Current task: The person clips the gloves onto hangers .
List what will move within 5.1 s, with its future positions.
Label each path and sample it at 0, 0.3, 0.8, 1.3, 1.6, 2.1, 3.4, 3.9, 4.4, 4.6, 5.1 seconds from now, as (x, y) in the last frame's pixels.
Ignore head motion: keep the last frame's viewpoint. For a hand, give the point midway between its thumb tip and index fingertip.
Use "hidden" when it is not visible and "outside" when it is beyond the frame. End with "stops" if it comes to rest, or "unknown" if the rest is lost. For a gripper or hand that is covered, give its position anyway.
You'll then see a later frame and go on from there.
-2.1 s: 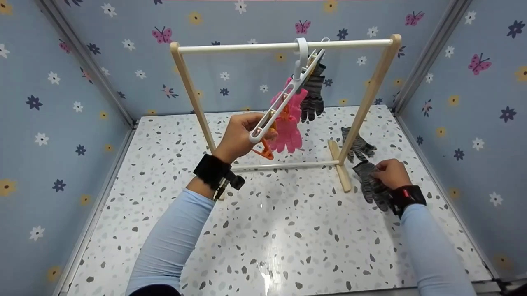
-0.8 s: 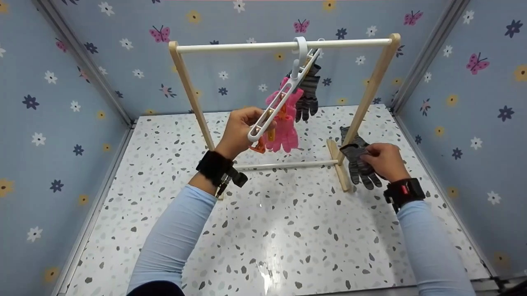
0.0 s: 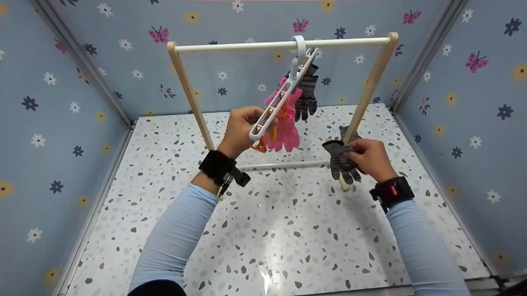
grey striped glove: (341, 159) (334, 157) (326, 155) (318, 154) (313, 155) (304, 157) (290, 158) stops
left hand: (268, 119) (268, 119) (269, 118) (270, 119) (270, 119) (271, 118) (275, 119) (275, 121) (276, 128) (276, 128) (265, 128)
right hand: (340, 148) (333, 146) (327, 144) (319, 143) (313, 144) (304, 145) (289, 143) (286, 143) stops

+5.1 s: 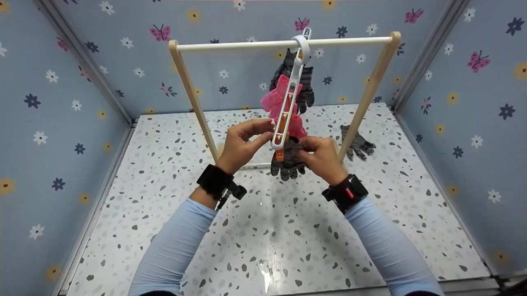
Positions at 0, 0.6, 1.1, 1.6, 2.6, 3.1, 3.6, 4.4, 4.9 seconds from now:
left hand: (266, 126) (260, 137) (271, 150) (272, 151) (271, 150) (270, 150) (267, 148) stops
right hand: (288, 145) (289, 146) (286, 146) (284, 147) (310, 136) (334, 130) (352, 125) (365, 123) (361, 129)

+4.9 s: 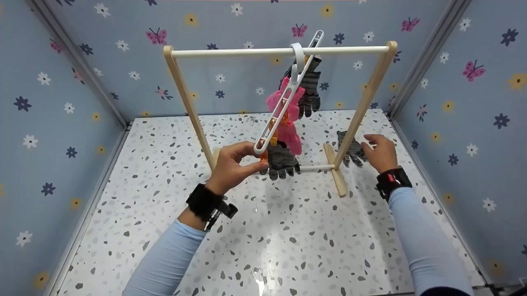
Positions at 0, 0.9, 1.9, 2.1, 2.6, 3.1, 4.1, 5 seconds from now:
grey striped glove: (352, 148) (350, 146) (352, 145) (353, 147) (352, 156) (353, 167) (352, 168) (355, 176)
right hand: (358, 136) (346, 144) (335, 156) (337, 160) (342, 173) (345, 177) (350, 163) (352, 170)

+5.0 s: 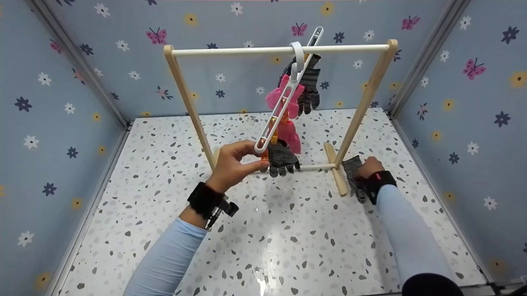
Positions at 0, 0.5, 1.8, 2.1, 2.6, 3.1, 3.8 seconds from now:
grey striped glove: (356, 174) (359, 174) (369, 154) (371, 151) (369, 147) (363, 148) (351, 151)
right hand: (353, 169) (353, 170) (365, 145) (367, 143) (364, 140) (356, 140) (344, 143)

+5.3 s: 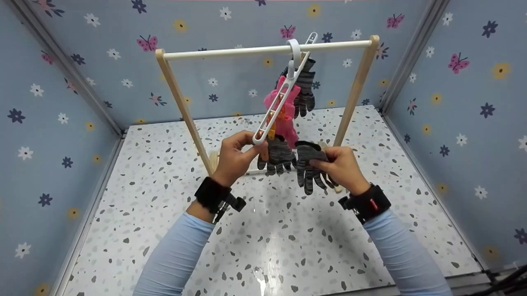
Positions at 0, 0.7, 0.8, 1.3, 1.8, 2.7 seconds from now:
grey striped glove: (311, 164) (295, 174) (293, 174) (285, 177) (280, 177) (279, 178)
right hand: (308, 161) (293, 168) (291, 169) (281, 170) (276, 168) (271, 169)

